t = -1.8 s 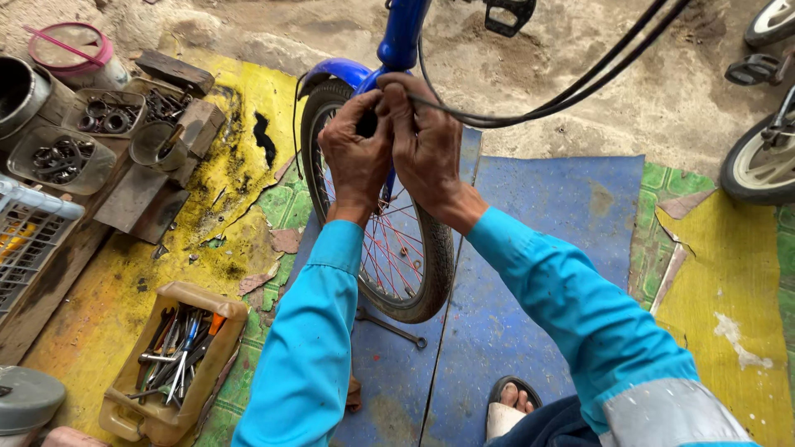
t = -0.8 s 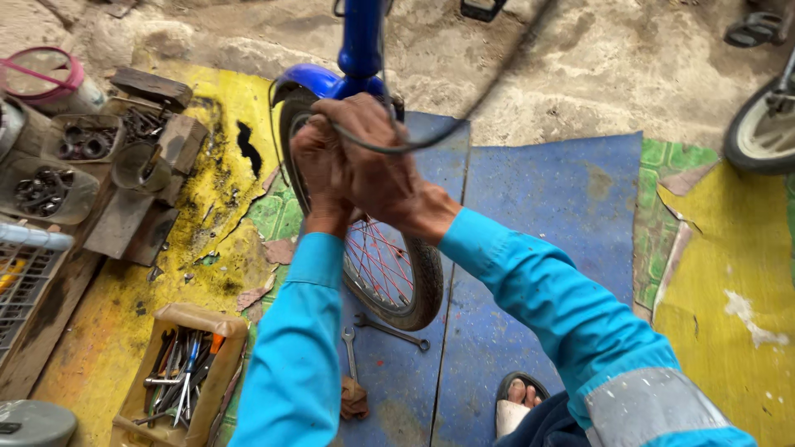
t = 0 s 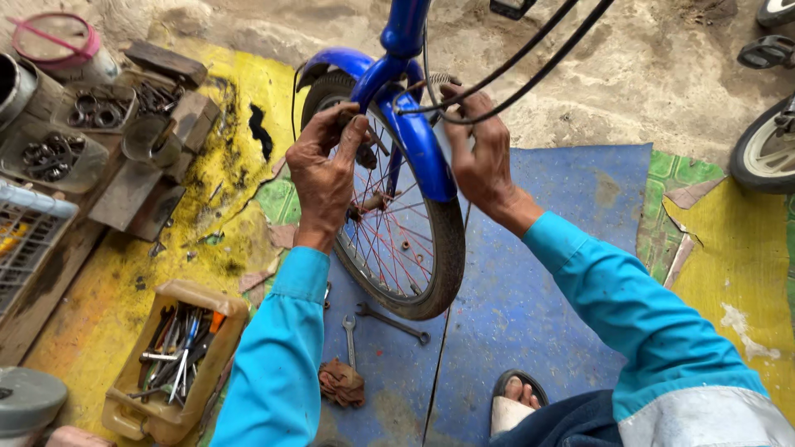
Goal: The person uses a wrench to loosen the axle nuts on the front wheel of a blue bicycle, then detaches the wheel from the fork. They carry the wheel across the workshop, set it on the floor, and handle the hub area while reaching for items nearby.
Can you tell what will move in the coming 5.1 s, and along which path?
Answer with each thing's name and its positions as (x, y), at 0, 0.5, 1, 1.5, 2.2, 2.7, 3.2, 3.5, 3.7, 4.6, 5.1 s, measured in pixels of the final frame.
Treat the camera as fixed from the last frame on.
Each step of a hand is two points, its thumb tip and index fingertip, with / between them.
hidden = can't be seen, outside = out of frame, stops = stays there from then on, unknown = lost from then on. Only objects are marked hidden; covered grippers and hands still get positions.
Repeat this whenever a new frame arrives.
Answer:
blue bicycle: (402, 35) (402, 34) (409, 32) (408, 26) (415, 5) outside outside outside outside (361, 20) outside
bicycle wheel with red spokes: (375, 202) (375, 202) (375, 202) (383, 198) (366, 202) (332, 194) (330, 193) (329, 190) (334, 189) (323, 207) (337, 197)
left hand: (364, 122)/(357, 106) (368, 129)/(355, 106) (372, 125)/(357, 104) (380, 160)/(328, 147) (446, 251)/(413, 199) (332, 208)/(315, 156) (336, 199)/(311, 160) (327, 207)/(301, 164) (320, 220)/(293, 175) (311, 257)/(282, 208) (326, 243)/(297, 199)
right hand: (450, 113)/(447, 90) (432, 113)/(422, 131) (470, 187)/(452, 182) (450, 218)/(443, 189) outside outside (404, 22)/(384, 26) (438, 34)/(426, 32) (425, 82)/(431, 78) (386, 130)/(384, 134) (388, 157)/(384, 166)

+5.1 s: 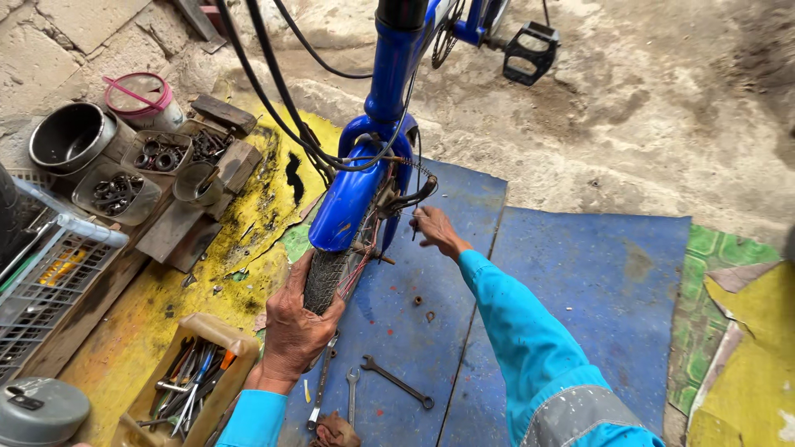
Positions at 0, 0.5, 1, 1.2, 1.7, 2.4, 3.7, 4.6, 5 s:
blue bicycle: (391, 77) (396, 68) (402, 52) (411, 44) (441, 42) (522, 14) hidden hidden hidden
bicycle wheel with red spokes: (350, 252) (351, 250) (355, 252) (355, 251) (366, 247) (385, 243) (336, 265) outside (229, 440)
left hand: (338, 292)/(315, 248) (345, 282)/(322, 241) (349, 280)/(327, 237) (353, 278)/(332, 235) (372, 271)/(352, 222) (414, 261)/(394, 212) (326, 281)/(299, 253) (213, 422)/(175, 374) (221, 414)/(189, 372)
right hand: (412, 207)/(409, 215) (440, 169)/(439, 188) (411, 72)/(442, 30) (386, 57)/outside (422, 61)/(469, 13) outside unknown

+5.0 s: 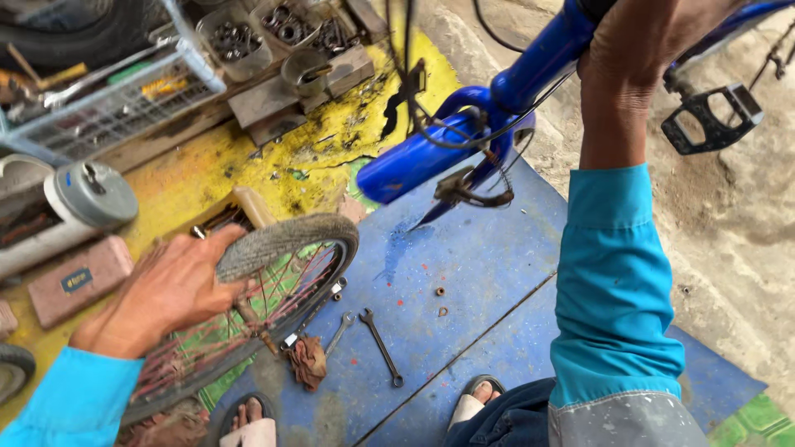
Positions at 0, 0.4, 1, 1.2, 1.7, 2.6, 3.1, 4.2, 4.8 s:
blue bicycle: hidden (536, 82) (573, 124) (591, 135) (590, 130) (600, 133) hidden (620, 147) (620, 147)
bicycle wheel with red spokes: (242, 310) (241, 315) (246, 312) (250, 314) (254, 307) (244, 301) (240, 301) (261, 335) (319, 374)
left hand: (246, 287)/(236, 237) (256, 286)/(246, 229) (256, 285)/(248, 231) (263, 284)/(254, 228) (268, 272)/(262, 219) (282, 264)/(268, 215) (296, 254)/(264, 234) (342, 312)/(338, 290) (404, 387)/(395, 357)

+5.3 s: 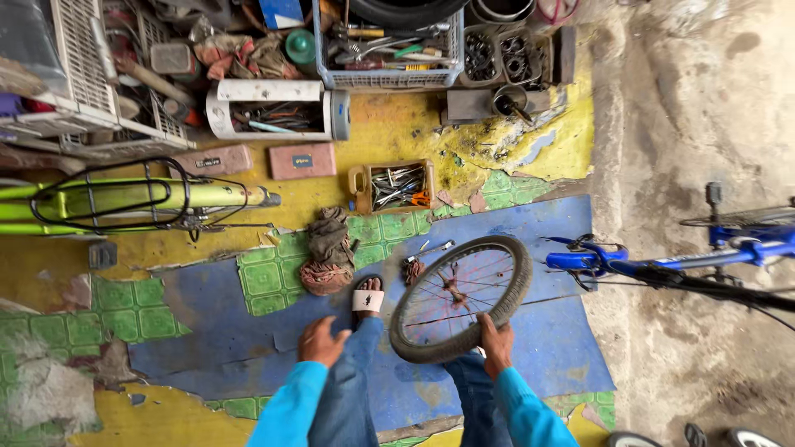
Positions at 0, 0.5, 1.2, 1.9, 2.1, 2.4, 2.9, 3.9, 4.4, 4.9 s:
bicycle wheel with red spokes: (458, 298) (490, 297) (338, 285) (140, 364) (121, 397) (120, 411) (74, 431) (66, 445) outside outside
left hand: (354, 325)/(336, 308) (267, 352)/(242, 344) (200, 400)/(190, 402) outside outside outside outside outside outside outside
right hand: (478, 304)/(482, 309) (490, 316)/(511, 315) (321, 334)/(321, 304) (96, 396)/(79, 386) (57, 433)/(31, 431) outside outside outside outside outside

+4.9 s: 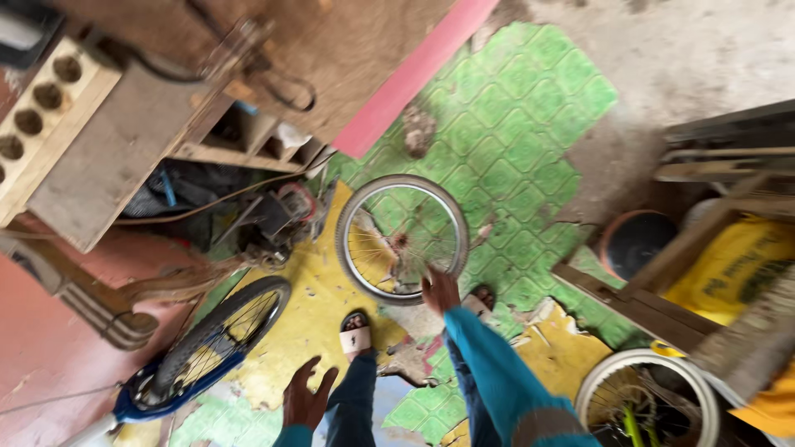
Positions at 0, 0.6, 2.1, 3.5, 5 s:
left hand: (339, 365)/(318, 350) (365, 308)/(344, 288) outside outside outside
right hand: (414, 263)/(418, 238) (593, 279)/(580, 286) outside outside outside

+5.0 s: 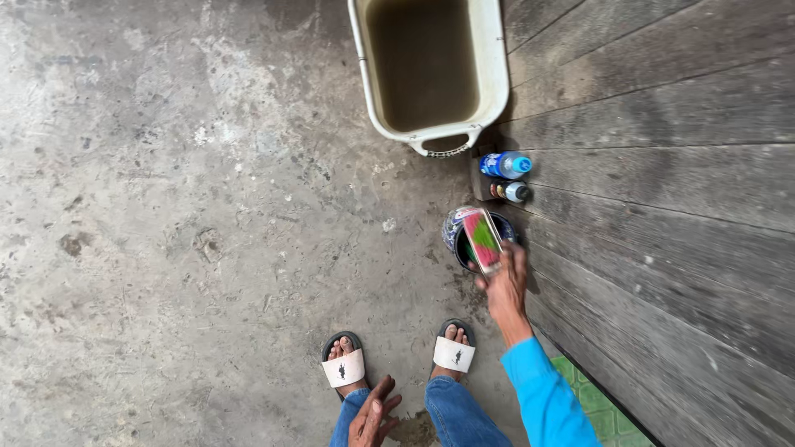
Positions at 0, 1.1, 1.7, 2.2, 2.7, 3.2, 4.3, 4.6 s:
small dark bucket with brushes: (482, 241) (468, 350) outside outside outside outside outside outside
pink and green scrub brush: (482, 238) (435, 206) (435, 206) (435, 206) hidden hidden hidden hidden
left hand: (378, 386)/(388, 367) (413, 426)/(407, 401) outside outside outside outside outside outside
right hand: (502, 234)/(498, 225) (485, 350)/(481, 355) outside outside outside outside outside outside

